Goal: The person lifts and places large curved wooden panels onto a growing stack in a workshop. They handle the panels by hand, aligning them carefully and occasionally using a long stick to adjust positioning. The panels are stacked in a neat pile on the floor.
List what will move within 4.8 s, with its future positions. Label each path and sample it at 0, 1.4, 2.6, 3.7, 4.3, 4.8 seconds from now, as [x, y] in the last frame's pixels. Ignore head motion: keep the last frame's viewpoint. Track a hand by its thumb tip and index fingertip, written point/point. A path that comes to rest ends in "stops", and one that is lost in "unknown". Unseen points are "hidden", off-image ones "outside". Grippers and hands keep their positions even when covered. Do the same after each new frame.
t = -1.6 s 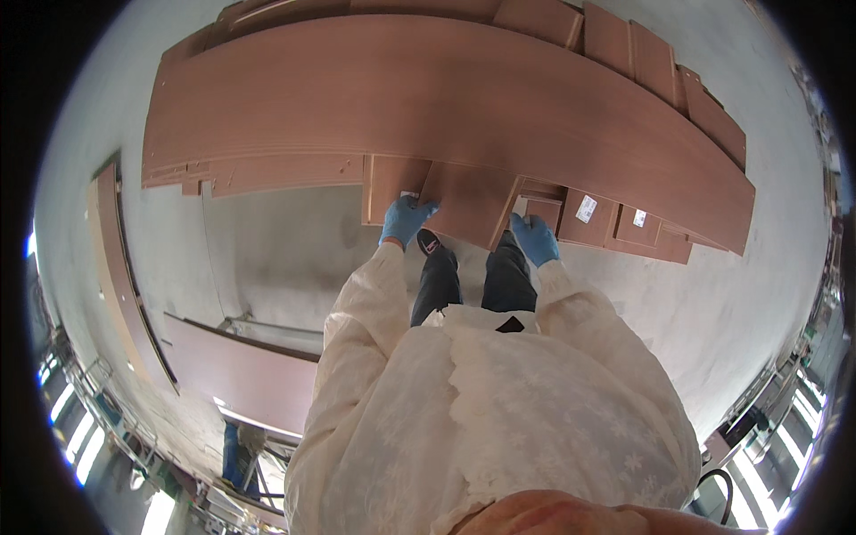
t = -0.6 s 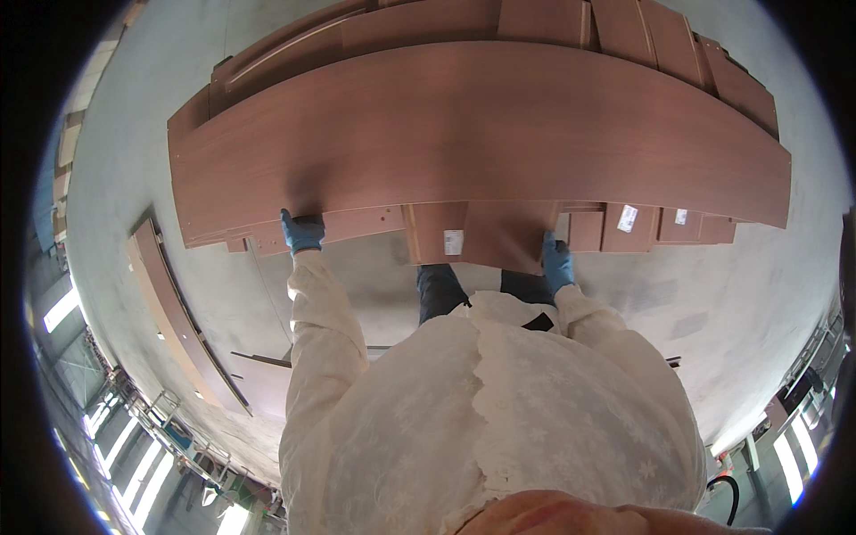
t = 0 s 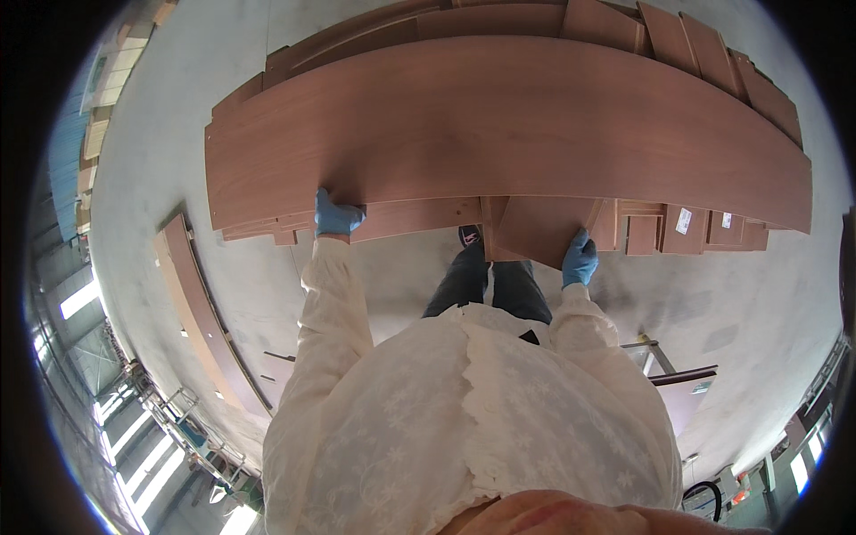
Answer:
long brown wooden panel: [502, 118] [443, 128] [545, 140] [525, 110] [483, 106] [465, 110]
short plain brown board: [542, 230] [382, 244] [369, 237] stops
short brown board with white label: [685, 229] [685, 229] [685, 229] [600, 231] [505, 237] [503, 235]
left hand: [322, 188]/[334, 181] [342, 195]/[364, 185] [341, 185]/[354, 182] [314, 175]/[330, 176] [319, 165]/[338, 162] [311, 164]/[334, 164]
right hand: [584, 231]/[579, 242] [401, 230]/[417, 230] [652, 248]/[653, 260] [566, 267]/[558, 254] [498, 284]/[501, 277] [529, 276]/[530, 275]

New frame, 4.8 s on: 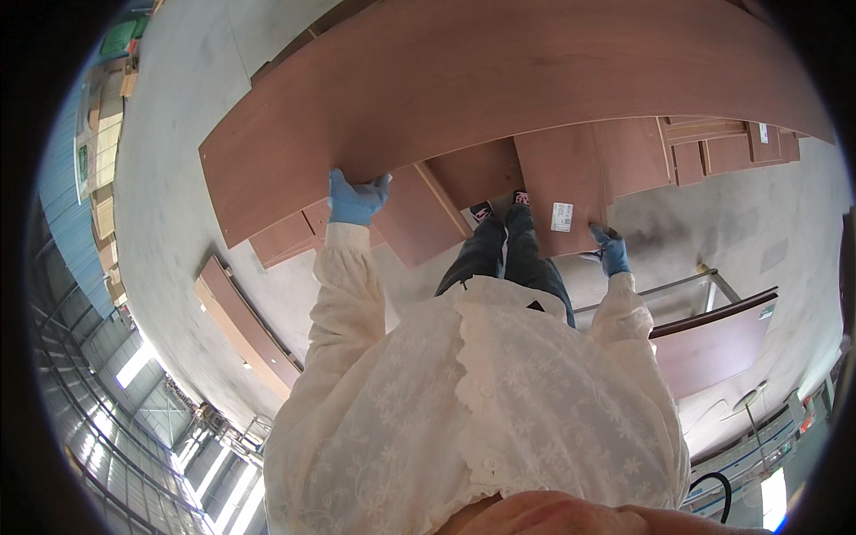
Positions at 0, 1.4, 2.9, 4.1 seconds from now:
long brown wooden panel: [481, 70] [483, 69] [676, 53] [725, 48]
short brown board with white label: [562, 190] [454, 200] [558, 184] [558, 184]
left hand: [335, 167]/[360, 160] [347, 178]/[368, 169] [667, 106]/[681, 125] [701, 82]/[709, 96]
right hand: [591, 228]/[590, 226] [484, 200]/[507, 203] [745, 163]/[736, 167] [754, 176]/[745, 171]

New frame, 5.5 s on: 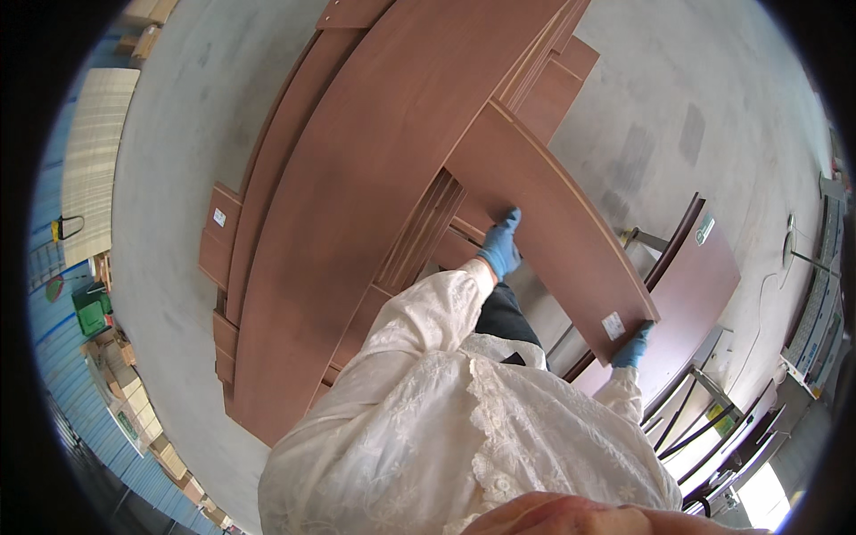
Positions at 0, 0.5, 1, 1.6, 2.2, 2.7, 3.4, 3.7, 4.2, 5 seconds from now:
long brown wooden panel: [364, 167] [364, 167] [364, 167] [364, 167] [289, 316] [297, 308] [303, 316] [296, 322] [379, 169] [379, 169]
brown board with white label and pale edge: [555, 227] [602, 249] [373, 260] [314, 464] [314, 480] [309, 458] [290, 440] [301, 442] [304, 455] [304, 455]
left hand: [515, 212]/[524, 217] [585, 268]/[591, 267] [357, 318]/[370, 297] [342, 479]/[337, 471] [324, 480]/[320, 476] [319, 453]/[315, 450] [336, 458]/[345, 462] [322, 443]/[327, 448] [328, 415]/[325, 416] [397, 244]/[411, 240]
right hand: [653, 323]/[635, 312] [690, 376]/[683, 369] [584, 205]/[572, 197] [285, 357]/[294, 347] [320, 405]/[310, 398] [319, 403]/[311, 398] [320, 406]/[311, 401] [319, 409]/[311, 403] [353, 391]/[346, 380] [496, 236]/[498, 233]

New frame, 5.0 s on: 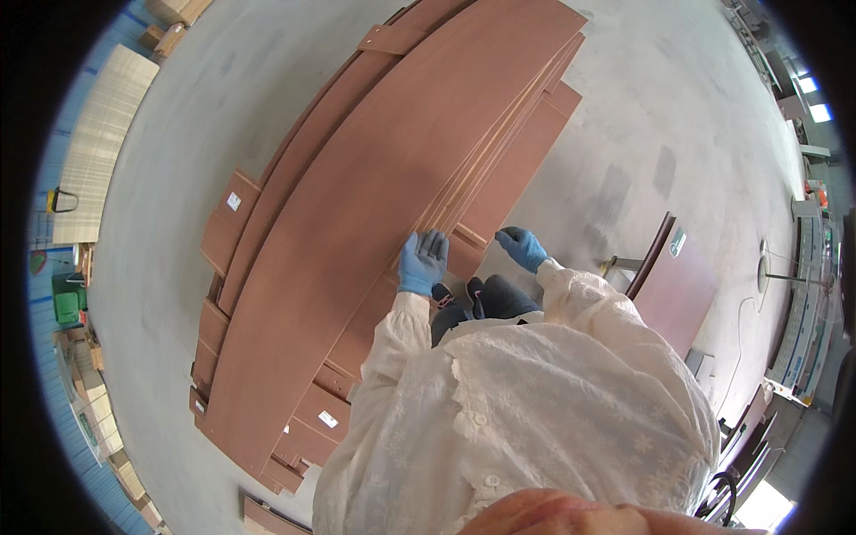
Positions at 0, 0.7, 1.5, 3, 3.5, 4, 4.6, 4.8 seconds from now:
long brown wooden panel: [381, 187] [416, 162] [426, 149] [415, 156] [407, 158] [410, 157] [400, 154] [400, 154]
narrow brown board with drilled holes: [391, 40] [391, 40] [391, 40] [553, 61] [552, 86] [613, 106] [607, 88] [591, 82]
left hand: [413, 235]/[426, 233] [495, 127]/[506, 129] [487, 93]/[494, 99] [485, 97]/[490, 102] [479, 97]/[485, 102] [485, 96]/[491, 100] [434, 171]/[446, 171] [457, 181]/[469, 181]
right hand: [500, 234]/[501, 235] [536, 80]/[532, 87] [531, 81]/[525, 78] [577, 150]/[576, 114] [563, 130]/[564, 133] [647, 159]/[655, 173] [619, 116]/[623, 137] [602, 106]/[606, 125]

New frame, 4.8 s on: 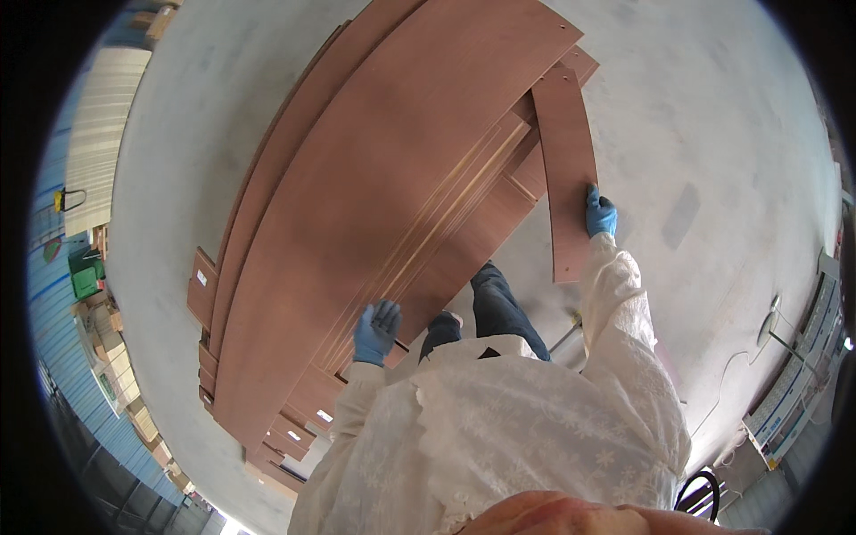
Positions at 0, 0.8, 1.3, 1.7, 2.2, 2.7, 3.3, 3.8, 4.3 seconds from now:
narrow brown board with drilled holes: [570, 171] [557, 122] [552, 125] [548, 114] [545, 109] [522, 110] hidden hidden hidden
left hand: [368, 306]/[383, 303] [403, 285]/[416, 285] [403, 277]/[416, 278] [408, 277]/[421, 278] [418, 273]/[430, 276] [403, 291]/[413, 289] [425, 410]/[428, 404] [494, 420]/[496, 422] [494, 420]/[489, 413]
right hand: [591, 186]/[593, 208] [573, 119]/[576, 137] [581, 133]/[584, 152] [572, 115]/[574, 130] [558, 90]/[575, 100] [442, 212]/[436, 185] [410, 343]/[401, 338] [397, 400]/[393, 392] [412, 452]/[408, 448]

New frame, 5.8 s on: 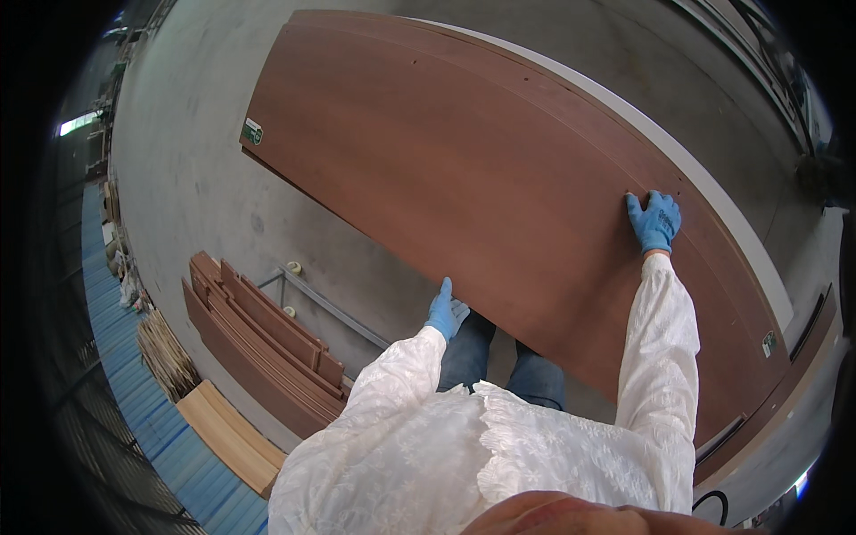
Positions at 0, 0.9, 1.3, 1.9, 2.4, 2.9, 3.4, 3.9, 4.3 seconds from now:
wide brown panel with green sticker: [502, 201] [487, 222] [465, 207] [480, 211] [496, 216] [491, 210] [521, 226] [485, 254] [491, 275]
left hand: [443, 277]/[455, 288] [411, 276]/[430, 275] [426, 299]/[418, 286] [424, 292]/[413, 279] [431, 292]/[420, 279] [441, 295]/[432, 277] [446, 295]/[437, 278] [374, 290]/[404, 284] [363, 308]/[396, 309]
right hand: [632, 196]/[652, 198] [621, 211]/[638, 217] [623, 216]/[637, 223] [627, 213]/[639, 221] [634, 205]/[642, 215] [634, 196]/[645, 207] [635, 200]/[647, 204] [617, 225]/[625, 238] [613, 247]/[617, 258]

